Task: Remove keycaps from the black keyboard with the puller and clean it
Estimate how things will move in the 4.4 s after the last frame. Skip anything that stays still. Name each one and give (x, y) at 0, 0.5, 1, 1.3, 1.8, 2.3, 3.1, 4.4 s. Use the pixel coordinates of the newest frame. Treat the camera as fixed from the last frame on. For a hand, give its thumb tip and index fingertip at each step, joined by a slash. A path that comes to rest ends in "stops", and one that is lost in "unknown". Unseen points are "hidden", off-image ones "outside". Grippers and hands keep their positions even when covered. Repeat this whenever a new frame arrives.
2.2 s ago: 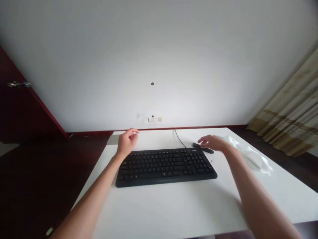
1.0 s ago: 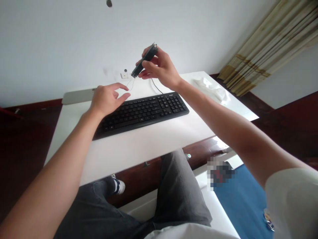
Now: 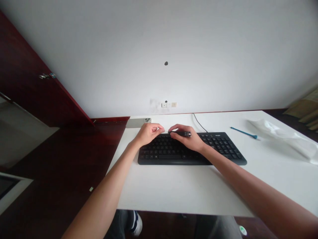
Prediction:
black keycap puller with wire loop: (181, 133) (188, 129) (189, 130) (194, 126) (191, 130) (189, 128) (188, 130) (191, 129)
left hand: (164, 130)/(164, 133) (166, 130)/(165, 133) (162, 138)/(160, 135) (157, 137)/(149, 136) (161, 137)/(153, 138) (167, 137)/(161, 137) unknown
right hand: (172, 134)/(170, 132) (173, 129)/(173, 131) (180, 128)/(177, 128) (185, 124)/(183, 126) (183, 127)/(179, 128) (180, 127)/(178, 126) (179, 136)/(175, 134) (179, 137)/(175, 138)

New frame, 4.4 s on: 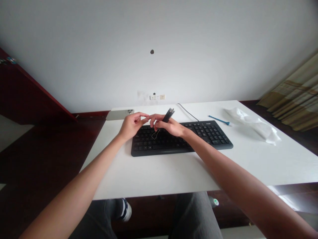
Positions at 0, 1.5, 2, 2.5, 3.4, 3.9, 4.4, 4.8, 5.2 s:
black keycap puller with wire loop: (166, 118) (211, 101) (213, 100) (191, 113) (147, 129) (144, 128) (143, 133) stops
left hand: (149, 120)/(148, 119) (144, 122)/(140, 124) (147, 125)/(146, 124) (139, 127)/(141, 126) (135, 134)/(142, 128) (135, 135)/(140, 131) (135, 135)/(137, 132) (136, 134)/(138, 131) (136, 132)/(138, 131)
right hand: (156, 126)/(152, 128) (200, 99)/(198, 104) (199, 98)/(196, 106) (176, 114)/(180, 119) (140, 127)/(143, 131) (139, 127)/(143, 131) (137, 129)/(139, 132) (137, 127)/(138, 131) (137, 127)/(137, 130)

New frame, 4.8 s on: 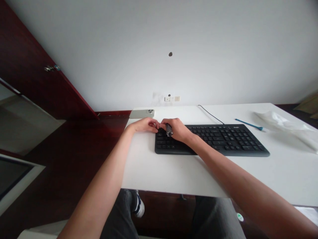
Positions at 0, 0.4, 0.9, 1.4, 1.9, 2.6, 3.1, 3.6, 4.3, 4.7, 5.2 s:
black keycap puller with wire loop: (168, 129) (167, 131) (169, 125) (166, 130) (165, 129) (157, 120) (162, 115) (161, 115) (161, 117) (160, 117) (164, 115)

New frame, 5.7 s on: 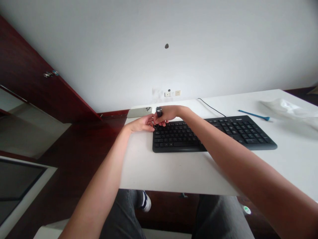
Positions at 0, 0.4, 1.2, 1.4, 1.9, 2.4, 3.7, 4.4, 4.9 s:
black keycap puller with wire loop: (160, 113) (152, 123) (157, 109) (157, 109) (156, 108) (160, 109) (206, 111) stops
white cleaning wipe: (279, 106) (279, 106) (279, 106) (279, 106) (279, 106) (279, 106) (279, 106) (180, 123) (185, 125)
right hand: (156, 126)/(157, 125) (156, 127)/(157, 129) (159, 119)/(159, 121) (158, 121)/(159, 121) (157, 123)/(158, 123) (159, 122)/(160, 124) (241, 102)/(239, 100) (183, 123)/(177, 119) (187, 124)/(184, 125)

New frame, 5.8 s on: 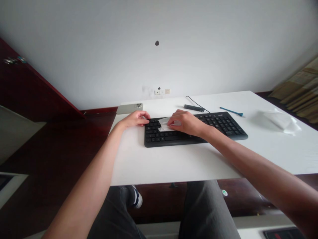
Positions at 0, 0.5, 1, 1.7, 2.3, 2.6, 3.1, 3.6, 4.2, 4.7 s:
white cleaning wipe: (167, 124) (168, 124) (171, 122) (169, 124) (151, 137) (155, 140) (156, 130) (150, 133) (180, 124) (176, 129)
left hand: (150, 123)/(150, 121) (150, 123)/(150, 121) (150, 123)/(150, 121) (150, 123)/(150, 121) (151, 123)/(150, 121) (151, 123)/(150, 121) (151, 123)/(151, 120) (150, 119)/(150, 119) (145, 110)/(148, 114) (146, 111)/(148, 115)
right hand: (171, 127)/(169, 127) (171, 126)/(169, 125) (173, 124)/(170, 124) (171, 125)/(169, 125) (159, 144)/(155, 144) (159, 147)/(158, 146) (161, 141)/(156, 133) (156, 150)/(149, 132) (180, 135)/(179, 120) (164, 144)/(171, 127)

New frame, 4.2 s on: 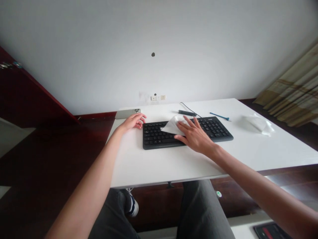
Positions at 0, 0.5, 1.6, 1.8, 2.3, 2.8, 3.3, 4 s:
white cleaning wipe: (175, 126) (172, 130) (174, 130) (168, 133) (200, 126) (192, 129) (195, 130) (198, 133)
left hand: (143, 114)/(146, 118) (144, 115)/(146, 119) (139, 114)/(141, 115) stops
right hand: (175, 136)/(174, 123) (161, 145)/(168, 129) (156, 141)/(168, 128) (155, 148)/(162, 132) (189, 135)/(196, 128) (186, 142)/(188, 132) (193, 138)/(189, 133) (201, 139)/(194, 134)

